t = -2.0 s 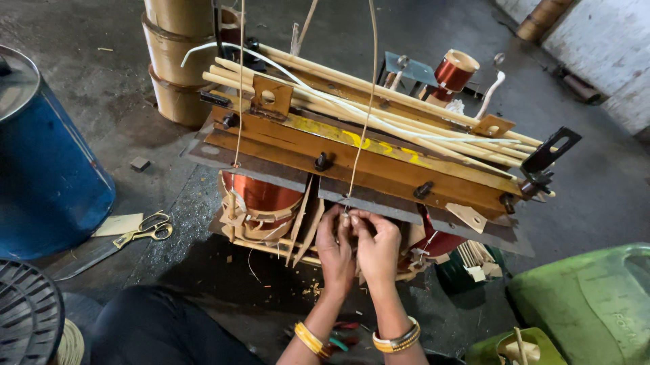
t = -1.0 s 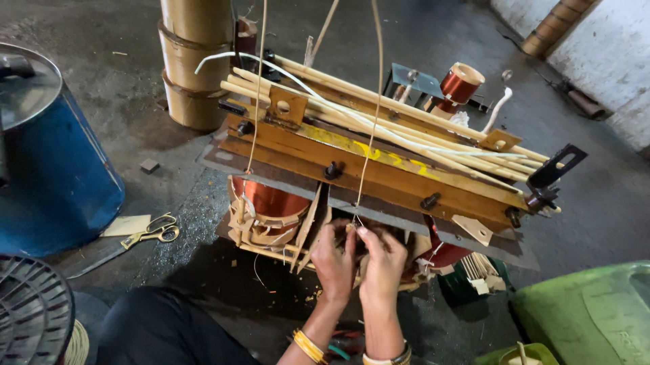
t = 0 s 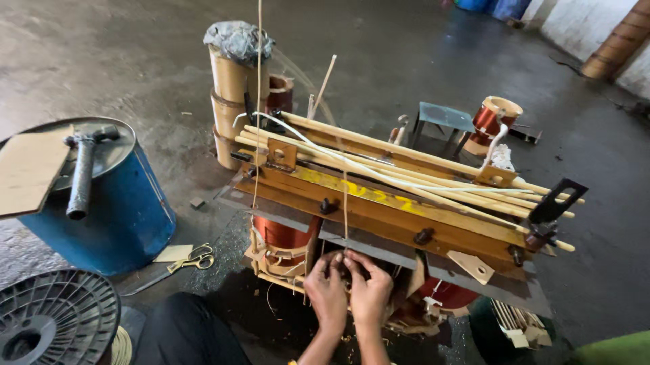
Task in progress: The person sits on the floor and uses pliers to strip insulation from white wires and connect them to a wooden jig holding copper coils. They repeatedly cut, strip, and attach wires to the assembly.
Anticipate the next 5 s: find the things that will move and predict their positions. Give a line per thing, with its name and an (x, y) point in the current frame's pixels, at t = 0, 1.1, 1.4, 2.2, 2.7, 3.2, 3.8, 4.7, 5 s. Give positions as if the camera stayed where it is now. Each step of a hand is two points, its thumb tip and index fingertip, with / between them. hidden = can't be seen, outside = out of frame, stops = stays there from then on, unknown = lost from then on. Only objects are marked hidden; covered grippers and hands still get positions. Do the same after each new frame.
long tan insulated lead wire: (338, 137) (343, 133) (347, 133) (349, 134) (346, 131) (348, 133) (358, 125) (349, 129) (348, 130)
right hand: (347, 260)/(350, 252) (362, 261)/(359, 255) (358, 259)/(358, 255) (349, 260)/(353, 252) (356, 259)/(355, 253) (354, 253)/(358, 245) (337, 282)/(339, 276) (349, 261)/(349, 253) (352, 257)/(350, 253)

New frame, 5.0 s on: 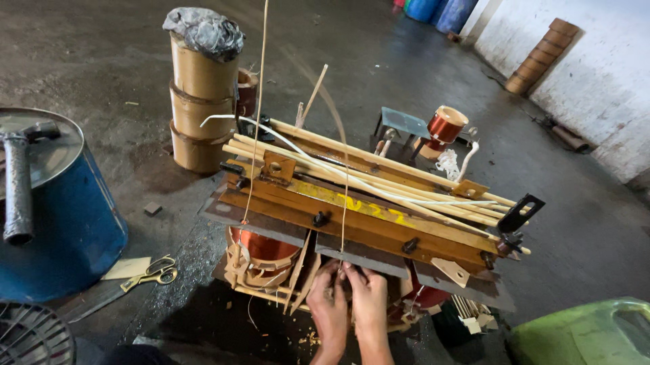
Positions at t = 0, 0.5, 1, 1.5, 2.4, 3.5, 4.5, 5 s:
right hand: (347, 268)/(343, 264) (343, 288)/(346, 275) (341, 273)/(348, 265) (349, 266)/(348, 260) (340, 274)/(350, 265) (340, 283)/(338, 281) (354, 271)/(352, 265) (356, 271)/(350, 274)

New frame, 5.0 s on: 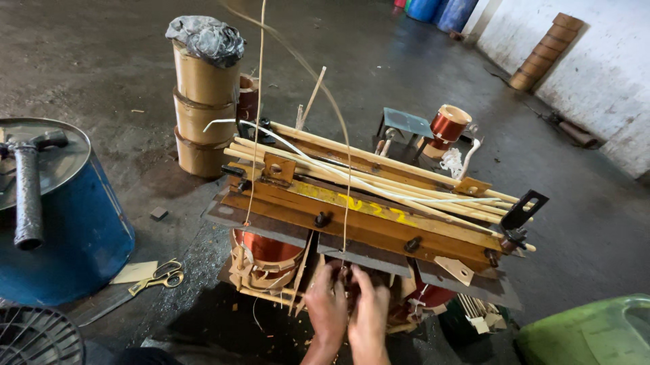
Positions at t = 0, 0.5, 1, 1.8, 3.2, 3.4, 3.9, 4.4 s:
teal-handled wire cutters: hidden hidden hidden hidden outside outside (366, 327) (353, 295)
long tan insulated lead wire: (346, 140) (350, 137) (343, 141) (335, 139) (306, 181) (309, 175) (336, 175) (355, 169)
left hand: (338, 278)/(337, 265) (334, 276)/(334, 269) (340, 281)/(338, 264) (339, 273)/(337, 267) (322, 264)/(328, 254) (322, 266)/(328, 256) (331, 267)/(334, 255) (333, 268)/(335, 261)
right hand: (356, 274)/(351, 276) (345, 275)/(349, 266) (346, 275)/(353, 266) (343, 279)/(342, 278) outside/(336, 364) outside (359, 342)/(360, 333) (353, 315)/(360, 298)

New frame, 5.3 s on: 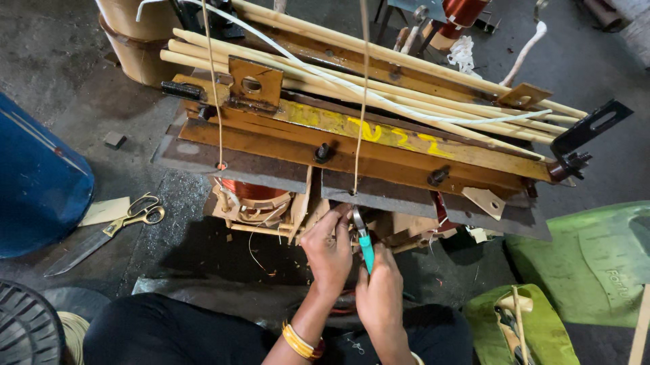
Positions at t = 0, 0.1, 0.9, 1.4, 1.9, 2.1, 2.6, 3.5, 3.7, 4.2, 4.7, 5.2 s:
teal-handled wire cutters: (365, 241) (366, 240) (380, 238) (390, 235) (385, 241) (362, 285) (312, 332) stops
teal-handled long-nose pliers: hidden hidden hidden hidden hidden hidden hidden (392, 281) (384, 261) (374, 238) (370, 243) (343, 243)
long tan insulated lead wire: (366, 83) (371, 82) (380, 78) (395, 74) (401, 74) (379, 67) (284, 80) (336, 86) (350, 88) (361, 98) (358, 103) (377, 90)
left hand: (344, 216)/(345, 208) (344, 217)/(346, 209) (347, 215)/(347, 206) (349, 220)/(350, 206) (351, 218)/(351, 208) (350, 219)/(348, 210) (332, 208)/(333, 191) (339, 223)/(337, 202) (333, 231)/(339, 202) (327, 237)/(336, 214) (329, 234)/(335, 213) (325, 278)/(332, 230)
right hand: (365, 265)/(370, 248) (366, 265)/(370, 248) (382, 264)/(375, 255) (387, 261)/(382, 255) (371, 259)/(373, 270) (348, 296)/(342, 303) (378, 281)/(384, 263) (386, 292)/(365, 296) (377, 265)/(354, 274) (373, 241)/(354, 264) (367, 245)/(353, 269) (340, 236)/(322, 242)

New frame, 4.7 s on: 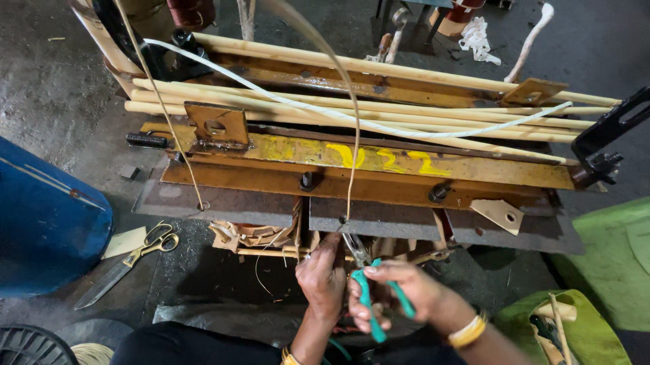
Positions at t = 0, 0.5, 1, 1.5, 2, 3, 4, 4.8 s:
teal-handled wire cutters: (337, 350) (337, 350) (337, 350) (337, 350) (337, 350) (337, 350) (337, 350) (329, 325)
teal-handled long-nose pliers: (368, 270) (331, 276) (292, 265) (421, 353) (386, 305) (386, 316) stops
long tan insulated lead wire: (356, 112) (366, 102) (358, 126) (371, 119) (370, 119) (338, 195) stops
thin bare coil lead wire: (257, 273) (257, 273) (257, 273) (257, 273) (257, 273) (274, 239) (268, 248) (274, 267)
left hand: (333, 254)/(336, 233) (325, 307)/(332, 253) (341, 279)/(339, 253) (347, 232)/(340, 222) (336, 247)/(333, 226) (280, 255)/(284, 247) (261, 258)/(269, 251) (264, 310)/(268, 307)
right hand: (369, 268)/(356, 294) (334, 265)/(316, 272) (307, 245)/(274, 252) (411, 354)/outside (381, 316)/(386, 328) (330, 254)/(326, 252) (332, 304)/(329, 297) (334, 339)/(342, 315)

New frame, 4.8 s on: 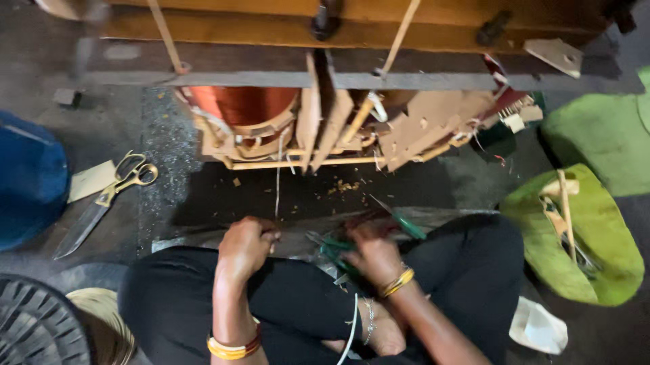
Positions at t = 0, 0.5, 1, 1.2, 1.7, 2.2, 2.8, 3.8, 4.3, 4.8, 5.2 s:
teal-handled wire cutters: (334, 249) (336, 223) (332, 217) (332, 216) (379, 300) (381, 234) (359, 248) stops
white insulated wire piece: (352, 330) (352, 330) (352, 330) (352, 330) (352, 330) (339, 312) (333, 269) (326, 277) (325, 278) (359, 261) (332, 286)
left hand: (273, 235)/(277, 233) (276, 233)/(278, 239) (273, 230)/(278, 235) (280, 232)/(281, 238) (300, 233)/(286, 223) (362, 263)/(366, 259) (340, 248)/(357, 221) (335, 262)/(362, 235) (334, 265)/(360, 243) (348, 290)/(376, 263) (339, 273)/(366, 243)
right hand: (348, 257)/(353, 233) (315, 249)/(315, 244) (301, 243)/(295, 243) (298, 236)/(296, 240) (359, 317)/(354, 295) (383, 243)/(384, 228) (354, 265)/(345, 257) (346, 270)/(341, 268) (341, 257)/(340, 259) (317, 218)/(316, 220) (347, 275)/(337, 272)

